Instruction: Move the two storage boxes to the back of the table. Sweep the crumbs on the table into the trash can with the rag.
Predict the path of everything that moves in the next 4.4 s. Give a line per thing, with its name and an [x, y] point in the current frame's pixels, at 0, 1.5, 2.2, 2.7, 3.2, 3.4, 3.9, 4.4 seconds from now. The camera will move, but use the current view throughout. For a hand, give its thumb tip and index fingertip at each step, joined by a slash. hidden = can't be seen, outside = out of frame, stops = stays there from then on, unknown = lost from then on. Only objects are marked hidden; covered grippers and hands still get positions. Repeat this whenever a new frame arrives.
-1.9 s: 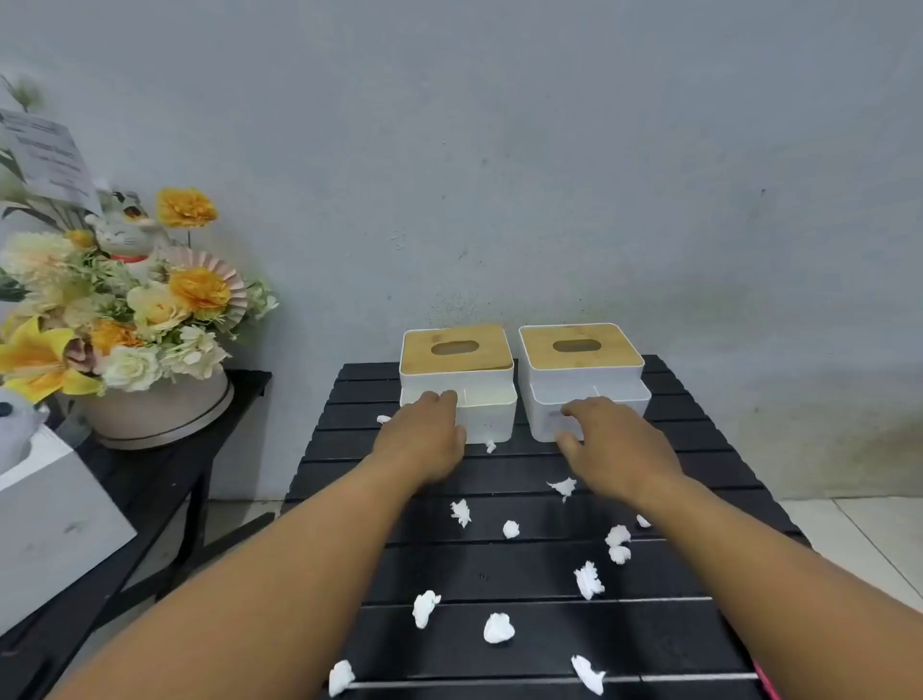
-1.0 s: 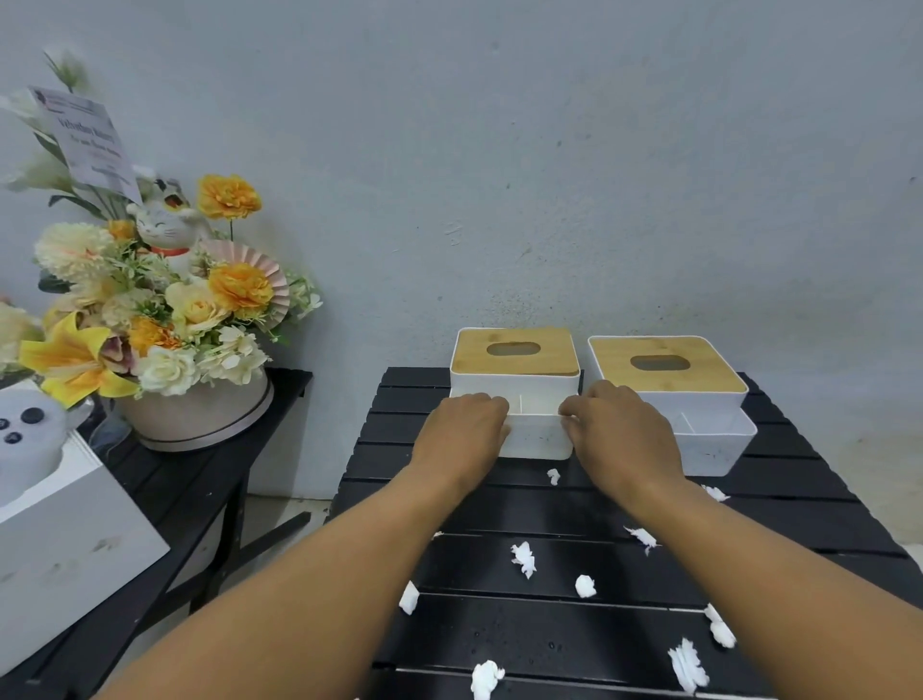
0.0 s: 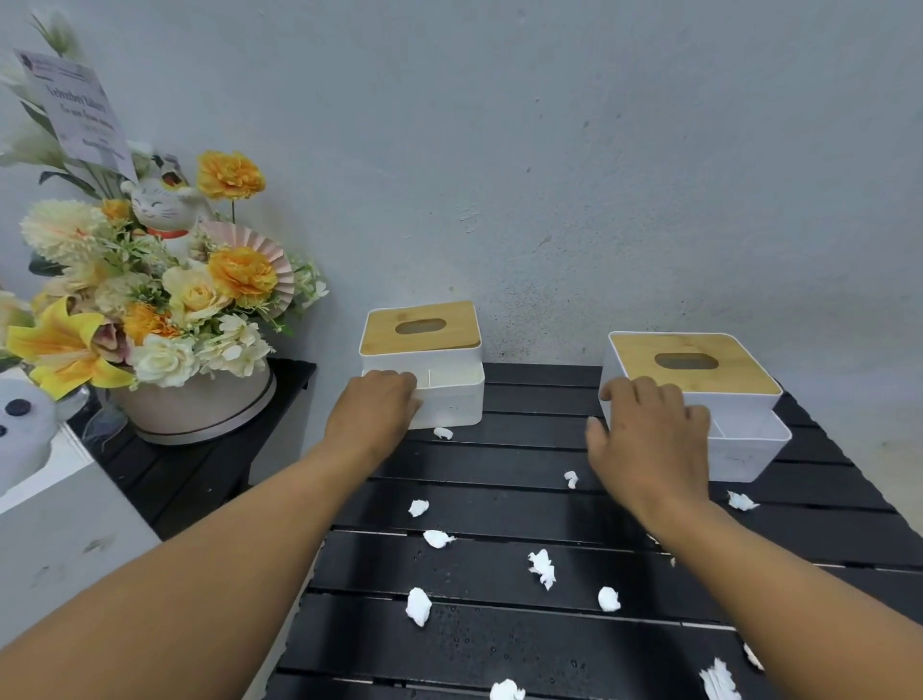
white storage box with wooden lid: [695, 401] [545, 369] stops
pink rag: outside outside outside outside outside [900, 694] [837, 591] [825, 526]
left hand: [416, 392]/[400, 397] [409, 401]/[394, 418] [482, 439]/[478, 409] [666, 574]/[614, 599] outside outside outside/[672, 648] [683, 557]/[651, 505]
right hand: [594, 418]/[605, 401] [519, 417]/[496, 398] [556, 441]/[551, 425] [826, 591]/[824, 581] outside outside outside [876, 566]/[896, 571]

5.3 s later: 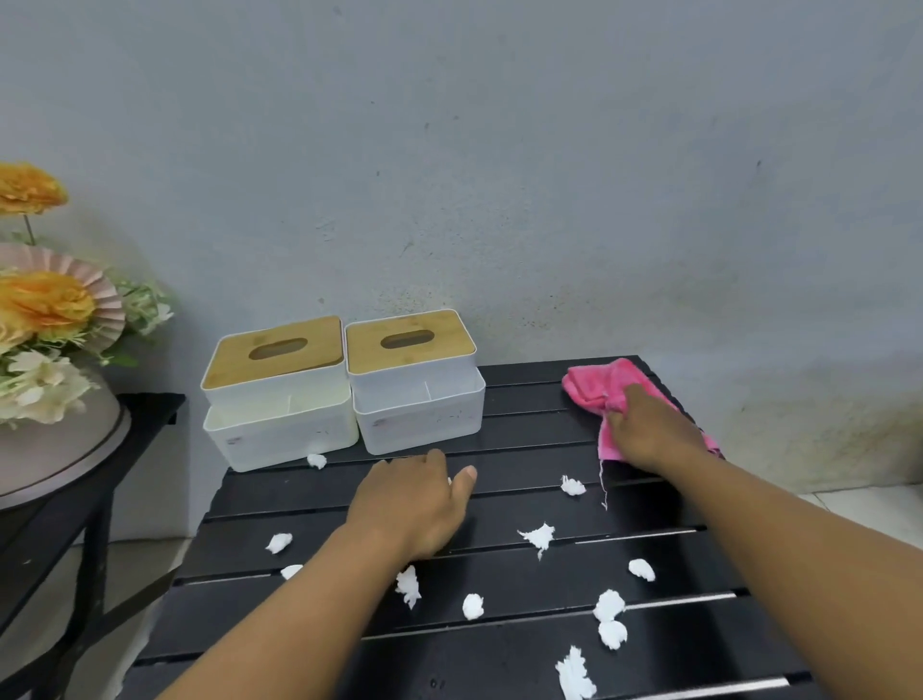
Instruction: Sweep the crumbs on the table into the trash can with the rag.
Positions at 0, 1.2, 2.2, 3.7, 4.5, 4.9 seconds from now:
pink rag: [620, 398] [567, 395] [622, 382] [586, 487] [575, 483] [491, 509]
left hand: [472, 464]/[437, 488] [502, 464]/[475, 466] [511, 466]/[500, 462] [482, 476]/[465, 496] [441, 514]/[455, 499] [396, 523]/[399, 536]
right hand: [613, 400]/[618, 407] [561, 412]/[559, 391] [612, 396]/[597, 377] [609, 493]/[572, 475] [594, 471]/[563, 454] [512, 507]/[473, 491]

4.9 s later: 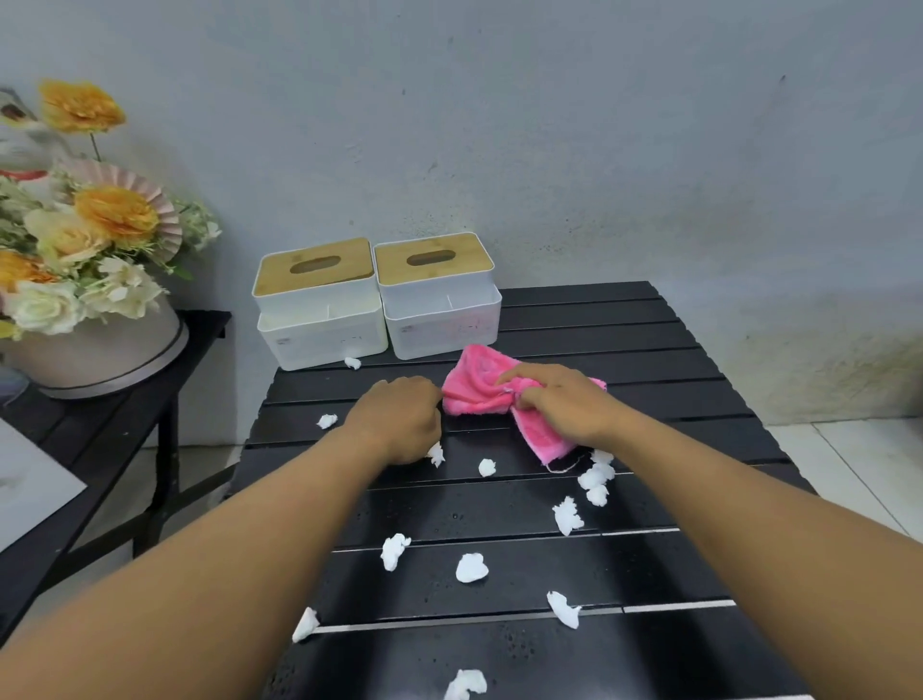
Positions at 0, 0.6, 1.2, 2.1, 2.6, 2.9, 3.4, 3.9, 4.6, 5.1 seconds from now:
pink rag: [505, 393] [490, 395] [501, 402] [519, 416] [519, 404] [490, 371] [399, 408] [345, 363] [350, 361] [354, 363]
white paper crumb: [352, 362] [352, 362] [352, 362] [352, 362] [352, 362] [352, 362] [352, 362] [356, 372] [362, 387] [375, 413]
left hand: [424, 407]/[426, 419] [423, 409]/[428, 396] [415, 405]/[427, 388] [430, 423]/[429, 412] [406, 427]/[404, 441] [339, 404]/[350, 407] [295, 411]/[294, 425] [275, 422]/[271, 438] [261, 428]/[273, 441] [261, 434]/[273, 437]
right hand: [522, 395]/[490, 383] [489, 404]/[492, 400] [519, 395]/[485, 393] [534, 412]/[508, 405] [534, 395]/[508, 395] [506, 359]/[483, 357] [411, 397]/[392, 397] [358, 361]/[345, 347] [357, 345]/[345, 346] [357, 344]/[345, 350]

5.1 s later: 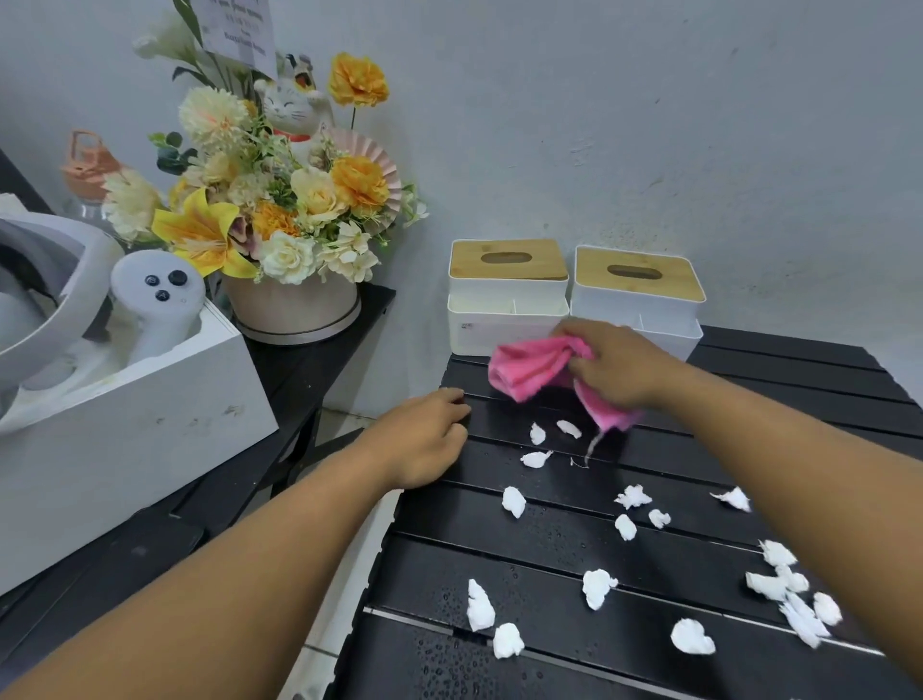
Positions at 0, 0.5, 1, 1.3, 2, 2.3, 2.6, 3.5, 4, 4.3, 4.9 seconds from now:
pink rag: [555, 371] [547, 420] [574, 489] [521, 501] [509, 575] [600, 604] [665, 435] [699, 574] [696, 674] [856, 510] [798, 682]
left hand: [452, 421]/[451, 425] [439, 427]/[436, 431] [455, 461]/[452, 463] [420, 477]/[434, 493] [430, 477]/[448, 485] [438, 478]/[444, 483] [503, 492]/[499, 493] [552, 537]/[546, 552] [534, 583]/[548, 609] [533, 564]/[544, 554] [527, 621]/[543, 599]
right hand: [563, 352]/[549, 355] [544, 413]/[535, 414] [582, 470]/[562, 477] [529, 480]/[501, 490] [526, 545]/[483, 565] [616, 570]/[583, 609] [683, 410]/[651, 422] [712, 562]/[669, 562] [715, 648]/[678, 657] [902, 499]/[847, 499] [825, 671]/[775, 663]

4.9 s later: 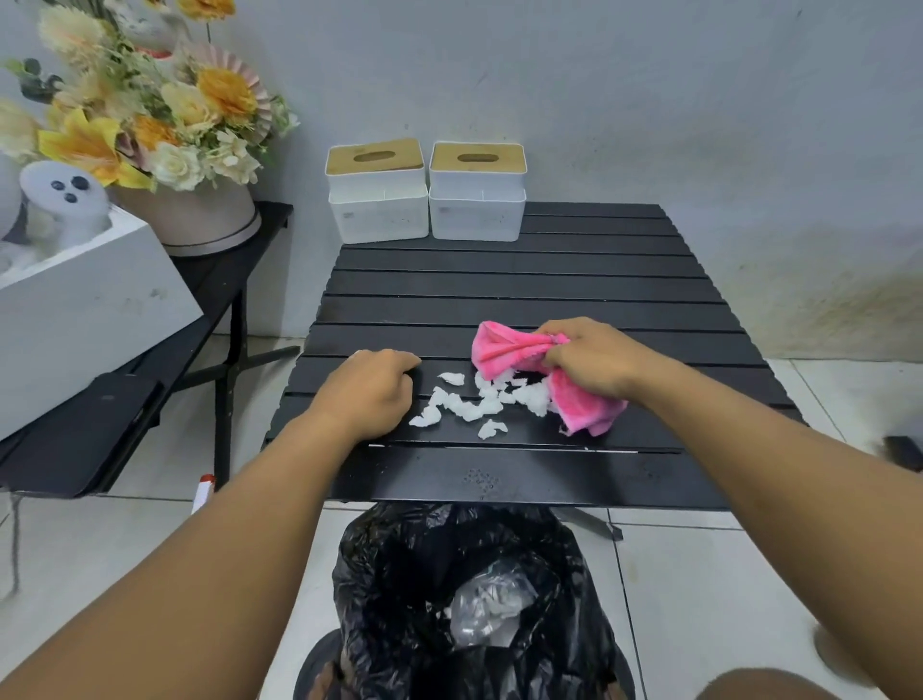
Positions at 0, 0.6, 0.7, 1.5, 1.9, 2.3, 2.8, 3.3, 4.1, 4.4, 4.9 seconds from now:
pink rag: [537, 365] [495, 420] [495, 432] [467, 402] [474, 458] [491, 482] [421, 414] [395, 453] [467, 486] [515, 447] [538, 422]
left hand: [390, 375]/[408, 373] [379, 386]/[404, 384] [378, 387]/[400, 386] [369, 406]/[403, 402] [362, 417]/[392, 399] [362, 422]/[391, 405] [313, 422]/[340, 439] [371, 447]/[370, 445] [432, 468]/[431, 477] [466, 422]/[471, 431] [391, 412]/[426, 385]
right hand: [549, 355]/[526, 359] [509, 405]/[486, 414] [508, 416]/[490, 426] [478, 392]/[442, 392] [487, 445]/[455, 453] [505, 469]/[470, 481] [436, 387]/[402, 398] [390, 443]/[376, 412] [467, 460]/[444, 477] [521, 420]/[497, 436] [558, 390]/[544, 414]

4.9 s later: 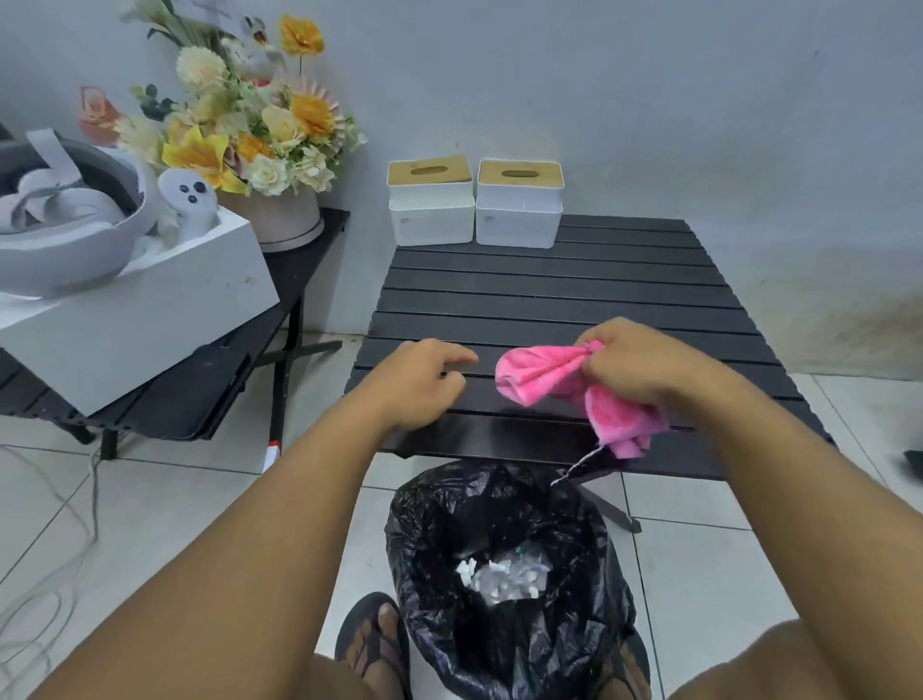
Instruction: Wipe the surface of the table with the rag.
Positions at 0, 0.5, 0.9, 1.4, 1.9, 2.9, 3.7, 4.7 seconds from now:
pink rag: [574, 387] [605, 367] [641, 388] [673, 402] [652, 414] [726, 411] [633, 417] [749, 411]
left hand: [453, 375]/[479, 357] [455, 383]/[457, 359] [494, 392]/[496, 377] [525, 395]/[536, 372] [556, 400]/[565, 374] [568, 398]/[576, 372] [553, 402]/[565, 384] [659, 422]/[654, 394]
right hand: [592, 361]/[580, 381] [608, 382]/[585, 352] [655, 400]/[619, 370] [678, 432]/[645, 399] [663, 456]/[627, 409] [726, 437]/[689, 400] [642, 453]/[599, 408] [764, 447]/[729, 406]

